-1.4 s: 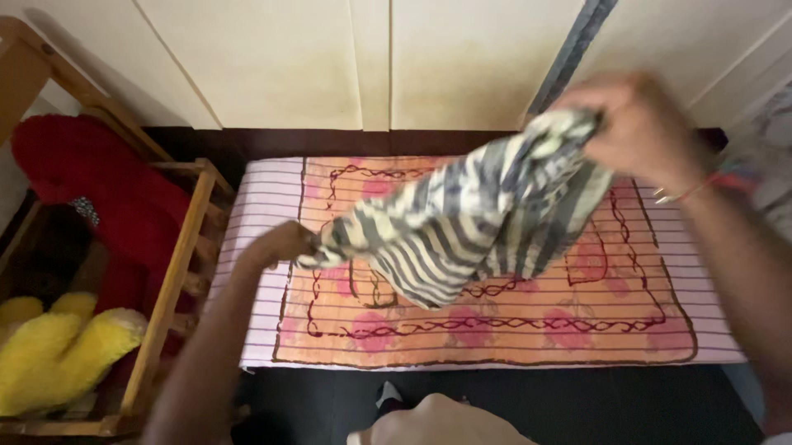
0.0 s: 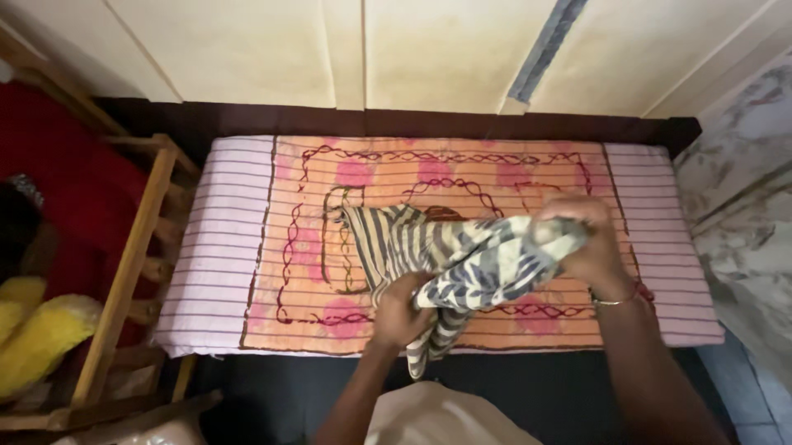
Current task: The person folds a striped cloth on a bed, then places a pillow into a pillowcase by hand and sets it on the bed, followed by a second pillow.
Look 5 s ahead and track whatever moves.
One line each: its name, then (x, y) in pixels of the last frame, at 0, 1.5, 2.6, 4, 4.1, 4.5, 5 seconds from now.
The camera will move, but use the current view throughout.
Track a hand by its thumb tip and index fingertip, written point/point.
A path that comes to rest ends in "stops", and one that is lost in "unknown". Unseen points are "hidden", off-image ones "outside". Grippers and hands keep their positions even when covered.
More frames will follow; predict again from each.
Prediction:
striped fringed cloth: (452, 262) (505, 207) (557, 179) (505, 180) (507, 190) (460, 222) (428, 243)
left hand: (436, 302)/(432, 271) (359, 218)/(373, 221) (477, 303)/(473, 271) (442, 284)/(435, 285) (413, 276)/(408, 266) (284, 222)/(287, 230) (337, 240)/(341, 236)
right hand: (517, 245)/(525, 229) (683, 70)/(696, 54) outside (640, 35)/(640, 38) (666, 40)/(659, 51) (600, 124)/(605, 115) (488, 210)/(482, 204)

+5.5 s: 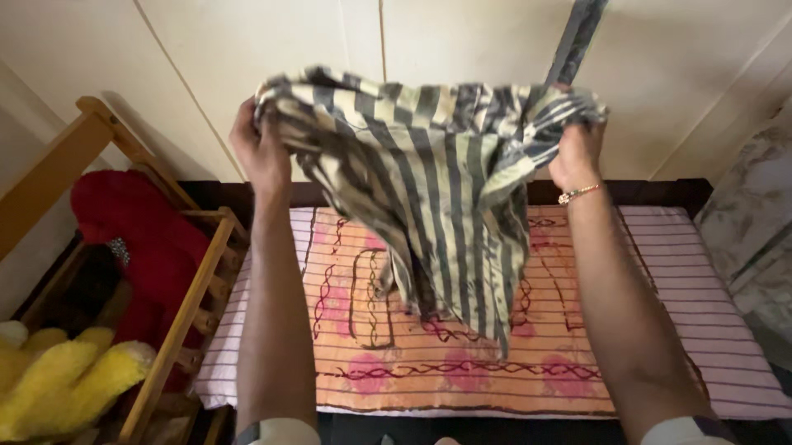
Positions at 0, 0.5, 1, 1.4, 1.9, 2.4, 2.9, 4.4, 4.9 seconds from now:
striped fringed cloth: (427, 179) (404, 172) (417, 255) (408, 119) (419, 231) (426, 226) (440, 186) (442, 150) (418, 296)
left hand: (271, 116)/(284, 123) (211, 94)/(221, 90) (343, 186)/(355, 189) (316, 93)/(326, 81) (282, 222)/(307, 233) (301, 216)/(314, 215) (303, 189)/(322, 180) (260, 107)/(275, 84) (290, 346)/(298, 348)
right hand: (563, 106)/(555, 95) (578, 115)/(581, 95) (476, 182)/(469, 184) (515, 98)/(497, 90) (523, 217)/(525, 203) (535, 199)/(546, 191) (552, 165)/(549, 156) (636, 116)/(682, 106) (575, 306)/(572, 304)

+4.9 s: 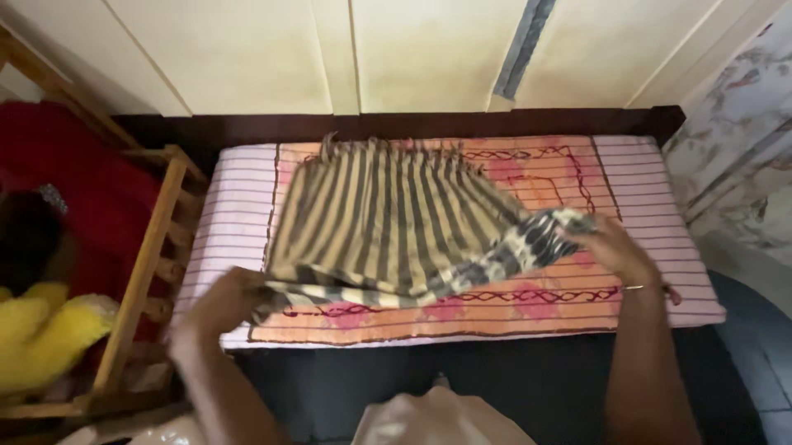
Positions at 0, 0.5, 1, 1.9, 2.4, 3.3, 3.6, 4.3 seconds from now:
striped fringed cloth: (402, 235) (408, 257) (434, 101) (413, 259) (414, 249) (405, 238) (405, 238) (408, 221)
left hand: (272, 297)/(282, 298) (340, 276)/(338, 271) (233, 99)/(230, 83) (317, 300)/(323, 299) (314, 215)/(313, 213) (353, 288)/(349, 286) (358, 302)/(361, 311) (350, 246)/(347, 242)
right hand: (560, 233)/(557, 231) (511, 237)/(515, 230) (682, 82)/(661, 49) (570, 246)/(563, 240) (535, 211)/(538, 219) (473, 257)/(475, 243) (482, 288)/(483, 293) (486, 233)/(484, 234)

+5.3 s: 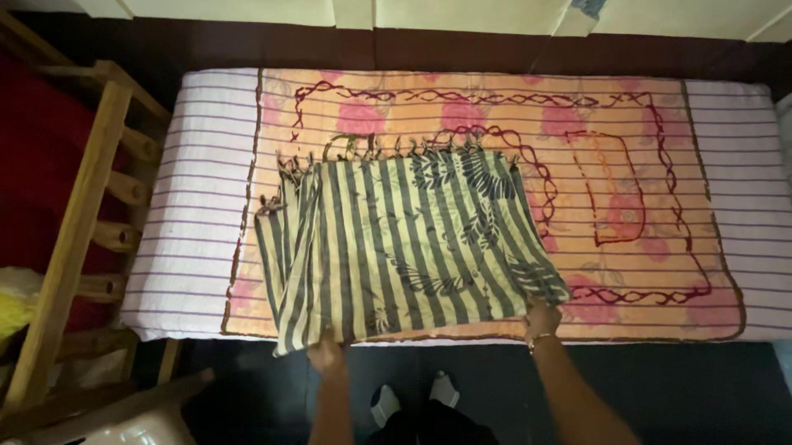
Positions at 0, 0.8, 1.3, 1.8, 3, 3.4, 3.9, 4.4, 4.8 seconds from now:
striped fringed cloth: (408, 245) (394, 184) (403, 187) (457, 119) (481, 196) (476, 196) (462, 231) (490, 271) (531, 280)
left hand: (327, 322)/(333, 330) (317, 223)/(311, 218) (340, 234)/(327, 227) (478, 154)/(474, 129) (436, 230)/(430, 235) (437, 222)/(432, 211) (411, 257)/(400, 258) (395, 289)/(403, 284) (426, 302)/(425, 296)
right hand: (530, 291)/(529, 296) (485, 193)/(487, 191) (470, 215)/(463, 214) (423, 200)/(434, 178) (486, 231)/(483, 237) (501, 223)/(495, 223) (500, 225)/(504, 229) (536, 271)/(534, 270) (583, 301)/(577, 288)

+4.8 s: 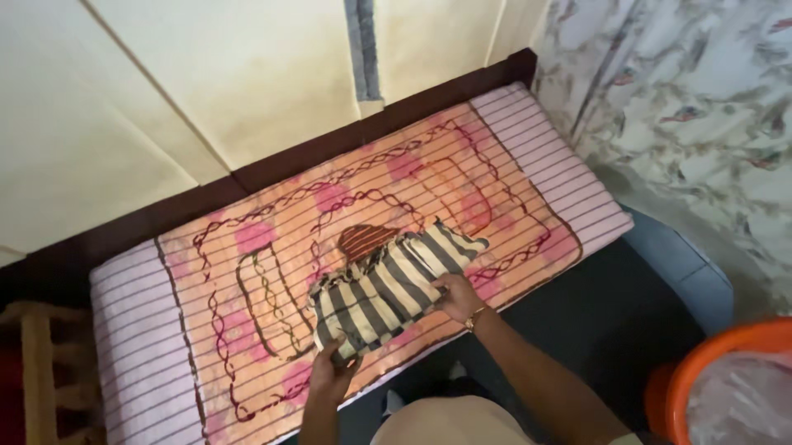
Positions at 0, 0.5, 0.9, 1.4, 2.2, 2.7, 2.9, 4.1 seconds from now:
striped fringed cloth: (390, 288) (498, 273) (577, 222) (582, 185) (627, 126) (650, 114) (654, 140) (505, 190)
left hand: (339, 341)/(339, 336) (441, 310)/(432, 317) (519, 264)/(511, 253) (508, 223)/(506, 229) (571, 149)/(567, 147) (604, 118)/(612, 117) (597, 131)/(597, 134) (502, 241)/(488, 235)
right hand: (437, 281)/(431, 274) (536, 264)/(528, 259) (609, 224)/(598, 214) (618, 182)/(606, 178) (630, 160)/(620, 154) (617, 152)/(601, 151) (616, 149)/(599, 150) (523, 178)/(523, 161)

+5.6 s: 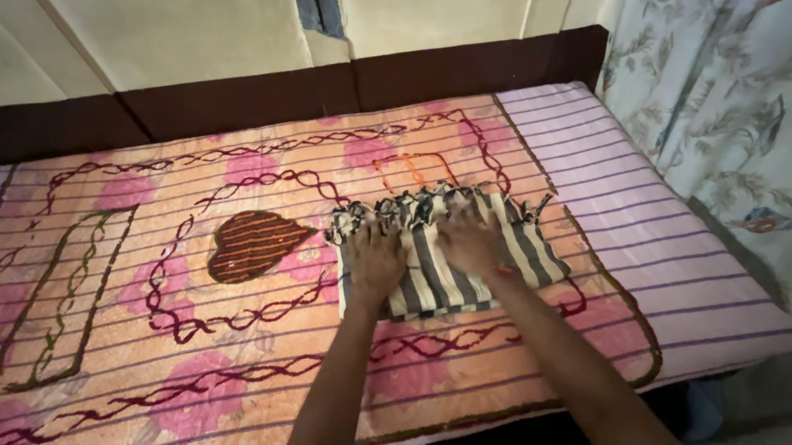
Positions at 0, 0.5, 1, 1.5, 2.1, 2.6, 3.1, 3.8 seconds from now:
striped fringed cloth: (439, 253) (439, 253) (439, 253) (439, 253) (433, 252) (416, 227) (415, 267) (421, 267)
left hand: (407, 251)/(392, 224) (399, 251)/(391, 228) (399, 246)/(388, 224) (431, 283)/(421, 259) (373, 318)/(355, 277) (329, 247)/(317, 215) (332, 196)/(308, 182) (383, 241)/(379, 222)
right hand: (435, 245)/(439, 214) (418, 247)/(415, 221) (437, 246)/(434, 227) (495, 248)/(501, 221) (449, 313)/(435, 266) (500, 205)/(495, 180) (441, 166)/(438, 156) (431, 237)/(430, 230)

